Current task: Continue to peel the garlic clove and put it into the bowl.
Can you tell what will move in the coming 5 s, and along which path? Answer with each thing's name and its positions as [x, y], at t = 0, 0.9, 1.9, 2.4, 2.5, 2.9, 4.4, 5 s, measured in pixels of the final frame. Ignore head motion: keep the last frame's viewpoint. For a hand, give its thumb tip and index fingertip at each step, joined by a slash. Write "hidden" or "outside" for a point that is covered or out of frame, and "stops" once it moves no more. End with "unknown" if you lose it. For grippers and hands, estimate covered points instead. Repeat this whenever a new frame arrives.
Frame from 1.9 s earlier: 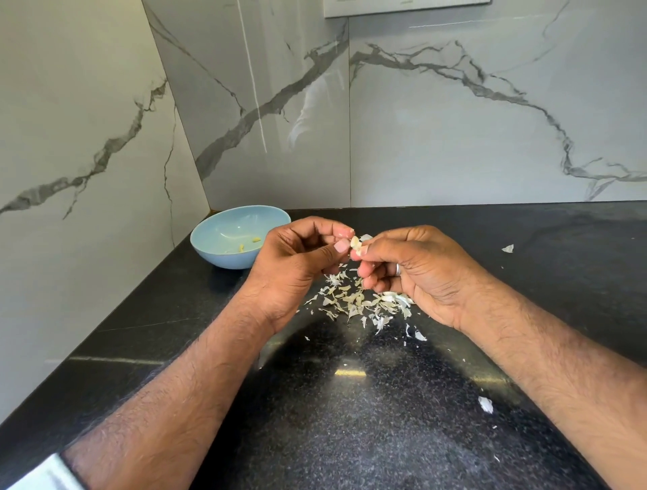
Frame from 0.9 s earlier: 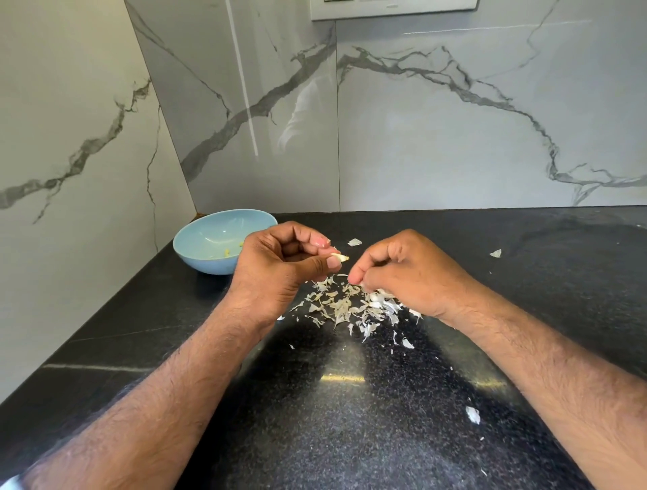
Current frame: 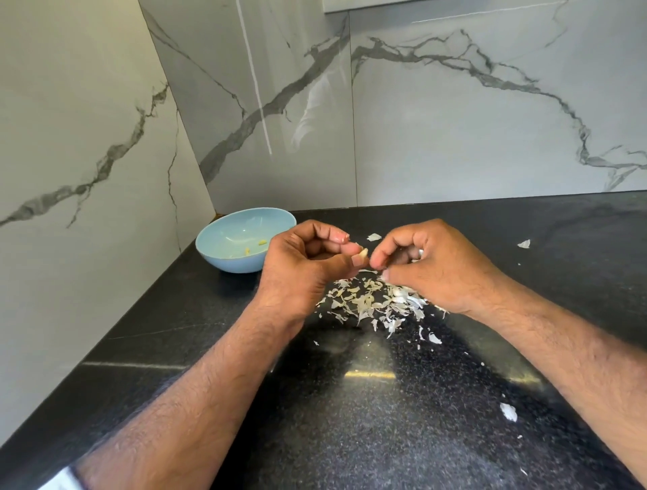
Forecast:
small garlic clove: [363, 254] [368, 265] [365, 249] [351, 236] [354, 238] [367, 252] [355, 245] [340, 250]
left hand: [359, 266]/[344, 244] [363, 270]/[354, 245] [358, 258]/[362, 259] [345, 245]/[352, 251] [349, 247]/[354, 254] [363, 258]/[363, 266] [350, 249]/[355, 258] [345, 268]/[322, 261]
right hand: [381, 273]/[375, 270] [379, 263]/[373, 268] [374, 254]/[369, 262] [389, 277]/[383, 270] [383, 261]/[376, 262] [374, 251]/[370, 256] [379, 247]/[367, 234] [379, 246]/[375, 238]

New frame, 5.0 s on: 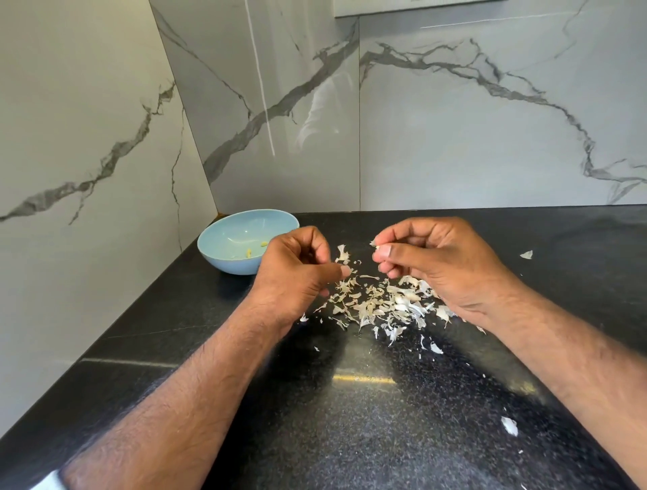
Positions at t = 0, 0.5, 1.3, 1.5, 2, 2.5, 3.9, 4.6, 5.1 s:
small garlic clove: [343, 256] [350, 256] [363, 255] [360, 254] [365, 256] [366, 262] [358, 251] [372, 265] [370, 259]
left hand: [347, 273]/[324, 266] [354, 263]/[346, 266] [360, 267]/[355, 251] [351, 263]/[351, 250] [358, 261]/[352, 251] [365, 265]/[359, 256] [350, 258]/[351, 246] [365, 270]/[359, 261] [336, 254]/[336, 243]
right hand: [383, 253]/[379, 245] [383, 260]/[374, 265] [384, 264]/[391, 257] [392, 277]/[388, 274] [372, 260]/[367, 250] [375, 264]/[375, 270] [372, 265]/[366, 242] [381, 259]/[378, 248] [382, 266]/[374, 252]

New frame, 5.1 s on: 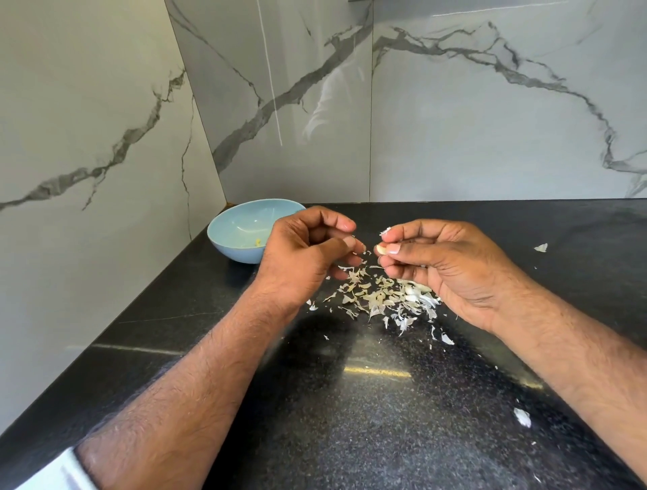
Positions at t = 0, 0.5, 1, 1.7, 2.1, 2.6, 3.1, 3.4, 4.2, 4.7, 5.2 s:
small garlic clove: [381, 249] [331, 224] hidden hidden hidden hidden hidden hidden hidden hidden hidden
garlic clove with white skin: hidden hidden hidden [490, 275] [490, 275] [494, 231] [432, 240] [435, 253] hidden hidden [442, 258]
left hand: [347, 243]/[347, 232] [249, 201]/[225, 210] [252, 202]/[253, 215] [395, 255]/[376, 250] [404, 238]/[371, 177] [389, 239]/[377, 218] [429, 259]/[422, 257] [436, 266]/[423, 263] [408, 256]/[395, 258] [403, 258]/[391, 260] [398, 255]/[385, 258]
right hand: [393, 256]/[386, 242] [338, 231]/[339, 219] [295, 212]/[302, 213] [452, 237]/[459, 231] [492, 267]/[474, 263] [482, 242]/[483, 230] [438, 242]/[431, 239] [439, 245]/[436, 245] [456, 266]/[446, 266] [432, 278]/[417, 282] [444, 265]/[433, 251]

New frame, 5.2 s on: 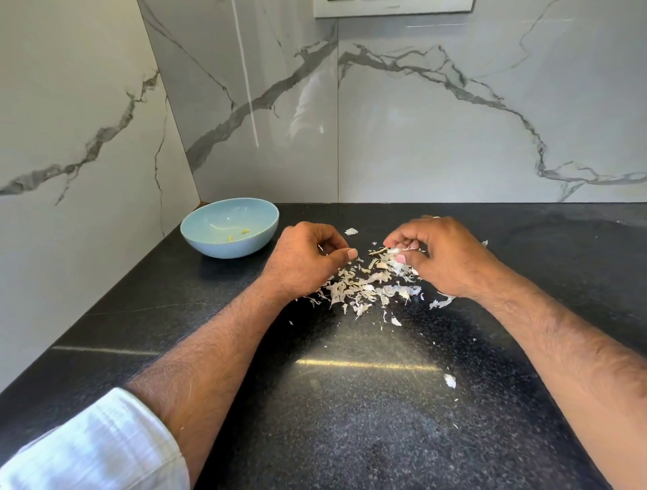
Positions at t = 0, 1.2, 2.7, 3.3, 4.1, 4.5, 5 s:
garlic clove with white skin: [394, 252] [373, 249] [356, 257] [346, 262] [332, 269] [354, 248] [350, 252]
left hand: [357, 249]/[346, 252] [370, 255]/[367, 251] [341, 261]/[336, 258] [307, 236]/[296, 243] [312, 243]/[305, 248] [345, 252]/[342, 251] [344, 255]/[344, 260]
right hand: [397, 258]/[387, 246] [381, 256]/[379, 250] [364, 256]/[358, 248] [323, 305]/[317, 317] [340, 275]/[336, 264] [361, 253]/[360, 246] [356, 251]/[359, 250]

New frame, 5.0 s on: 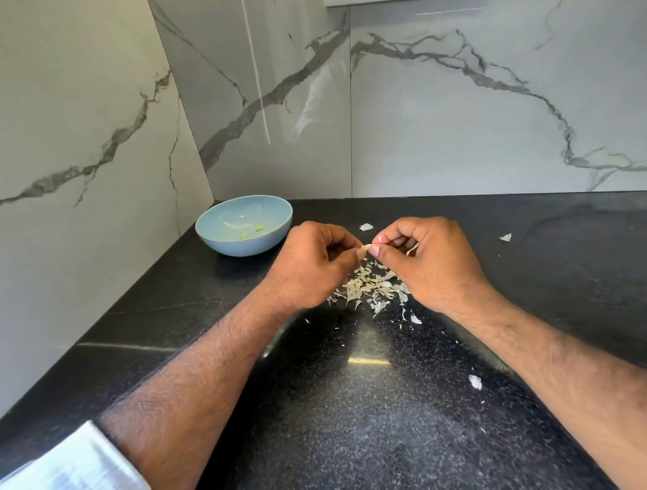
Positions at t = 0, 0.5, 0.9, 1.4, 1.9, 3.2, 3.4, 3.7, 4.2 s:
garlic clove with white skin: [367, 248] [367, 254] [372, 253] [377, 237] [374, 234] [372, 243] [362, 226] [368, 232] [371, 239]
left hand: [360, 251]/[361, 257] [359, 255]/[358, 263] [367, 255]/[364, 264] [359, 258]/[345, 268] [367, 252]/[360, 228] [369, 250]/[367, 244] [365, 240]/[359, 229] [366, 244]/[365, 236] [369, 246]/[368, 239]
right hand: [373, 247]/[376, 246] [373, 252]/[374, 253] [378, 262]/[375, 255] [381, 250]/[375, 250] [383, 241]/[380, 240] [382, 243]/[377, 251] [389, 248]/[392, 251] [381, 250]/[375, 243] [373, 246]/[376, 244]

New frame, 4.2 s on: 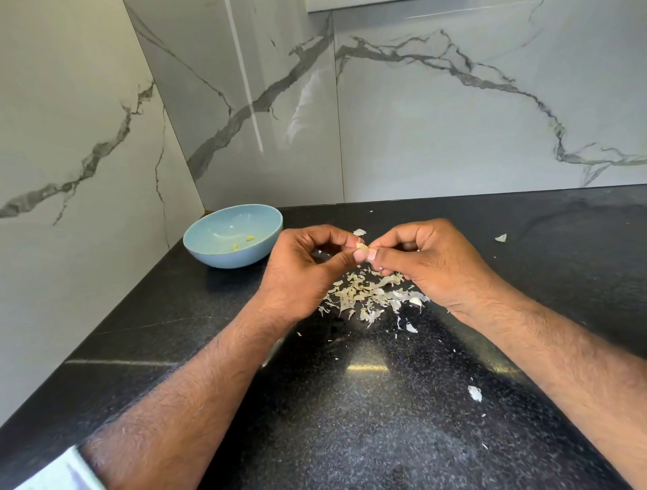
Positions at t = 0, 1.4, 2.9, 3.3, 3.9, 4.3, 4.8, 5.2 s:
garlic clove with white skin: [362, 247] [364, 249] [373, 251] [374, 251] [374, 256] [372, 254] [374, 252] [369, 254]
left hand: [359, 254]/[358, 247] [349, 255]/[329, 233] [365, 255]/[368, 264] [365, 258]/[373, 264] [366, 259]/[370, 266] [359, 257]/[361, 267] [357, 250]/[355, 257] [363, 262]/[363, 254]
right hand: [364, 254]/[367, 252] [384, 251]/[387, 253] [375, 245]/[370, 243] [378, 245]/[373, 244] [380, 255]/[375, 249] [381, 260]/[373, 248] [382, 262]/[378, 247] [377, 259]/[381, 241]

